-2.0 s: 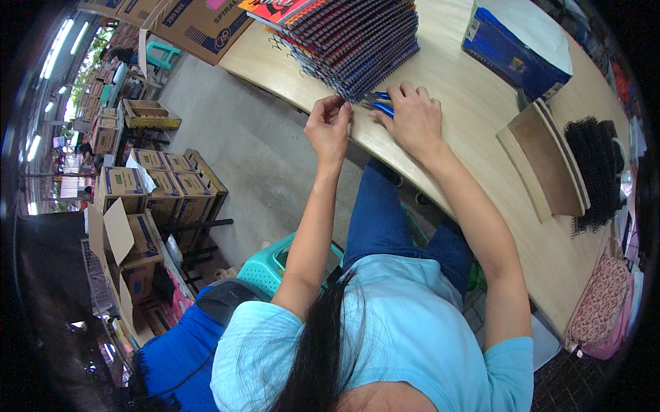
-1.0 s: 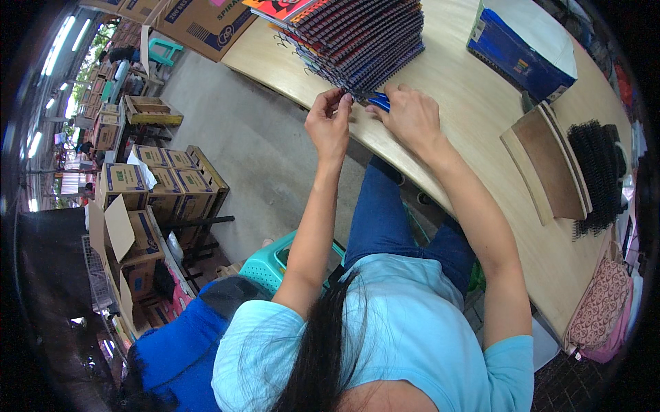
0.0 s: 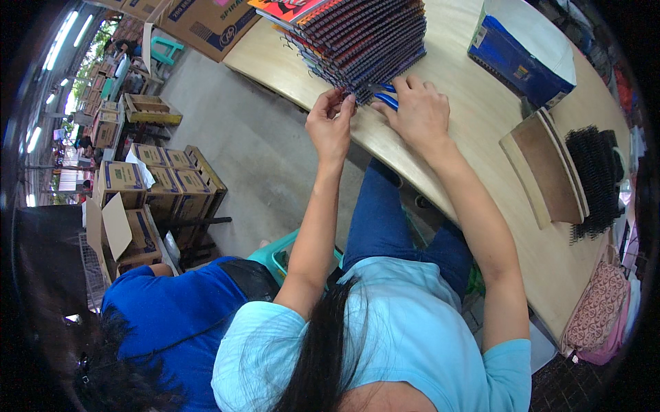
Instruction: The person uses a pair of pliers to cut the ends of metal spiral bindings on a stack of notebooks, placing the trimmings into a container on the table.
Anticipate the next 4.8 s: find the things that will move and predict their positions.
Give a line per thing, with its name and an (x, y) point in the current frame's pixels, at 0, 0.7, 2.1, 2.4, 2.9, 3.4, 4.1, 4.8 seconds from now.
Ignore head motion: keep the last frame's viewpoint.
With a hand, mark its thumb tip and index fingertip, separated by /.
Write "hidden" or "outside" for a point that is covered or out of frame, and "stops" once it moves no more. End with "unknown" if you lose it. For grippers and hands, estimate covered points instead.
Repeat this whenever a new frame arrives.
blue-handled cutting pliers: (385, 95) (410, 93) (376, 90) (376, 90) (379, 90) (373, 86) (372, 87) (379, 81)
left hand: (349, 95)/(342, 91) (356, 100)/(356, 95) (346, 86)/(335, 80) (344, 84)/(334, 80) (342, 83)/(334, 80) (338, 83)/(331, 77) (335, 78)/(331, 73) (331, 80)/(325, 75)
right hand: (378, 106)/(399, 92) (399, 99)/(419, 97) (368, 103)/(393, 86) (367, 102)/(393, 90) (369, 101)/(392, 87) (367, 98)/(389, 83) (364, 97)/(387, 86) (368, 94)/(391, 81)

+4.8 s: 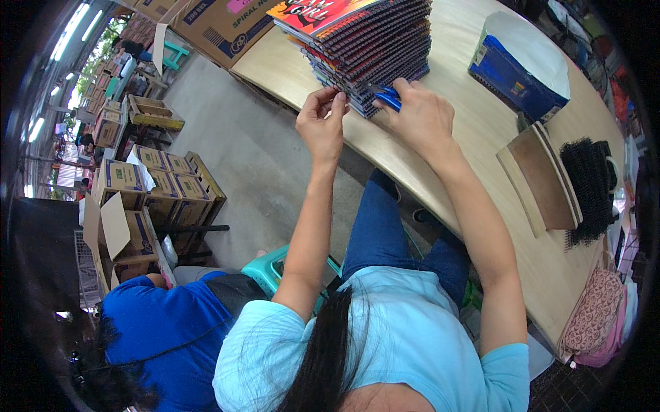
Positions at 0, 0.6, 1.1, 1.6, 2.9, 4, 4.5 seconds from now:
blue-handled cutting pliers: (387, 96) (385, 92) (382, 92) (374, 89) (437, 84) (385, 73) (381, 73)
left hand: (341, 93)/(335, 88) (341, 89)/(335, 81) (340, 86)/(337, 82) (336, 84)/(330, 73) (366, 76)/(365, 73) (338, 67)/(322, 60) (337, 67)/(326, 60)
right hand: (376, 108)/(397, 96) (374, 102)/(397, 89) (373, 102)/(395, 89) (365, 100)/(388, 87) (421, 82)/(436, 84) (371, 87)/(397, 68) (367, 86)/(395, 68)

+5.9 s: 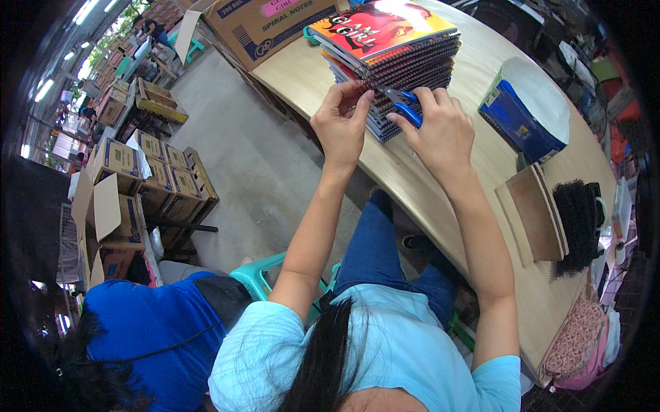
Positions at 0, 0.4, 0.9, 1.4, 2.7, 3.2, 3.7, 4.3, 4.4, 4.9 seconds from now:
blue-handled cutting pliers: (405, 106) (400, 102) (420, 102) (416, 100) (405, 96) (413, 93) (400, 91) (549, 194) (548, 194) (412, 107)
left hand: (369, 93)/(361, 84) (370, 92)/(362, 86) (364, 91)/(361, 90) (342, 96)/(353, 100) (367, 73)/(355, 76) (365, 67)/(360, 71) (363, 67)/(357, 71) (533, 64)/(520, 51) (553, 90)/(540, 61) (402, 49)/(406, 24)
right hand: (394, 115)/(419, 101) (394, 113)/(416, 102) (409, 112)/(431, 102) (409, 111)/(429, 96) (392, 106)/(418, 93) (398, 103)/(425, 92) (387, 101)/(415, 96) (564, 191)/(547, 171) (565, 202)/(547, 174) (402, 121)/(420, 96)

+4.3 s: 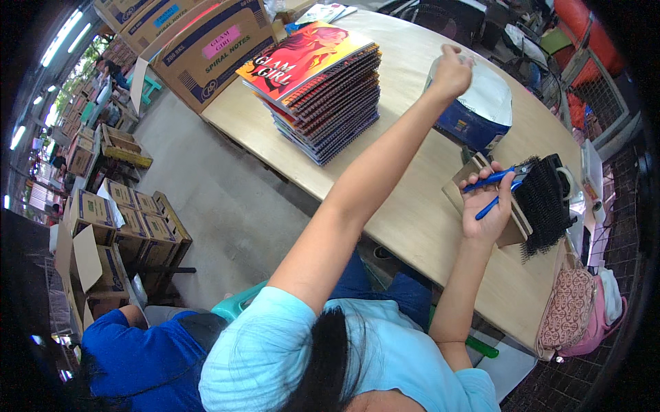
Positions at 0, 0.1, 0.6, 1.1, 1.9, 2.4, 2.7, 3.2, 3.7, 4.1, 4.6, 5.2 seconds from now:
blue-handled cutting pliers: (499, 185) (498, 186) (343, 129) (335, 135) (329, 130) (337, 144) (334, 139) (335, 142) (338, 138) (343, 131) (354, 125) (346, 130)
left hand: (470, 61)/(457, 51) (492, 83)/(477, 57) (331, 75)/(336, 49) (335, 88)/(340, 58) (328, 98)/(341, 57) (327, 101)/(341, 57) (325, 100)/(341, 55) (326, 99)/(343, 55) (327, 99)/(343, 57) (333, 98)/(346, 55) stops
right hand: (515, 179)/(494, 164) (518, 190)/(494, 166) (334, 143)/(350, 117) (328, 129)/(318, 134) (326, 139)/(330, 129) (333, 135)/(325, 136) (325, 150)/(341, 127) (326, 153)/(339, 133) (327, 146)/(342, 130) (325, 141)/(351, 121) (338, 133)/(361, 126) (330, 137)/(347, 120)

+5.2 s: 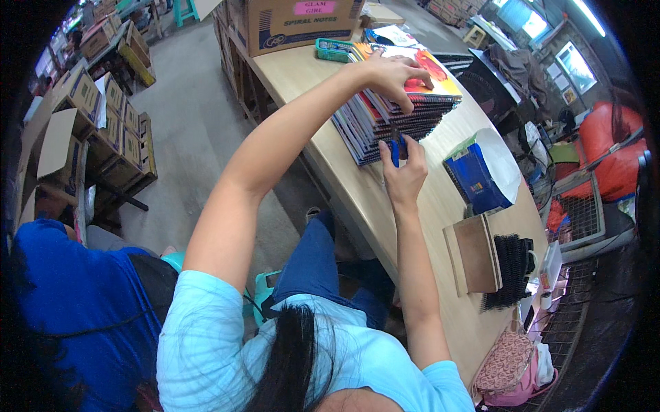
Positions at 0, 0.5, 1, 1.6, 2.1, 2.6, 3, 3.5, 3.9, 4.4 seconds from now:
blue-handled cutting pliers: (398, 145) (399, 153) (392, 152) (379, 154) (386, 158) (380, 159) (379, 162) (389, 166) (377, 169) (374, 171)
right hand: (382, 144)/(401, 137) (381, 150)/(400, 145) (379, 148)/(396, 144) (366, 153)/(386, 147) (371, 155)/(390, 151) (366, 156)/(386, 154) (364, 157)/(366, 161) (372, 160)/(376, 166) (365, 163)/(367, 165) (369, 159)/(363, 165)

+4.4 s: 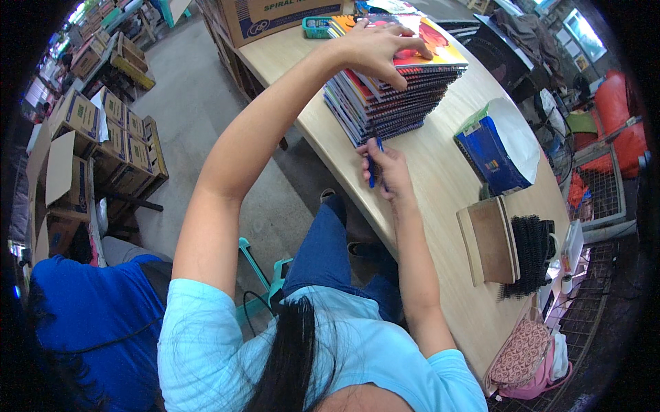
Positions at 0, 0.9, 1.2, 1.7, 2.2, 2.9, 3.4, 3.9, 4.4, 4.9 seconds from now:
right hand: (367, 142)/(363, 148) (362, 152)/(380, 147) (367, 155)/(385, 152) (365, 159)/(381, 156) (366, 159)/(384, 154) (367, 163)/(386, 153) (370, 162)/(386, 160) (369, 157)/(382, 169) (367, 167)/(389, 156) (375, 159)/(392, 166)

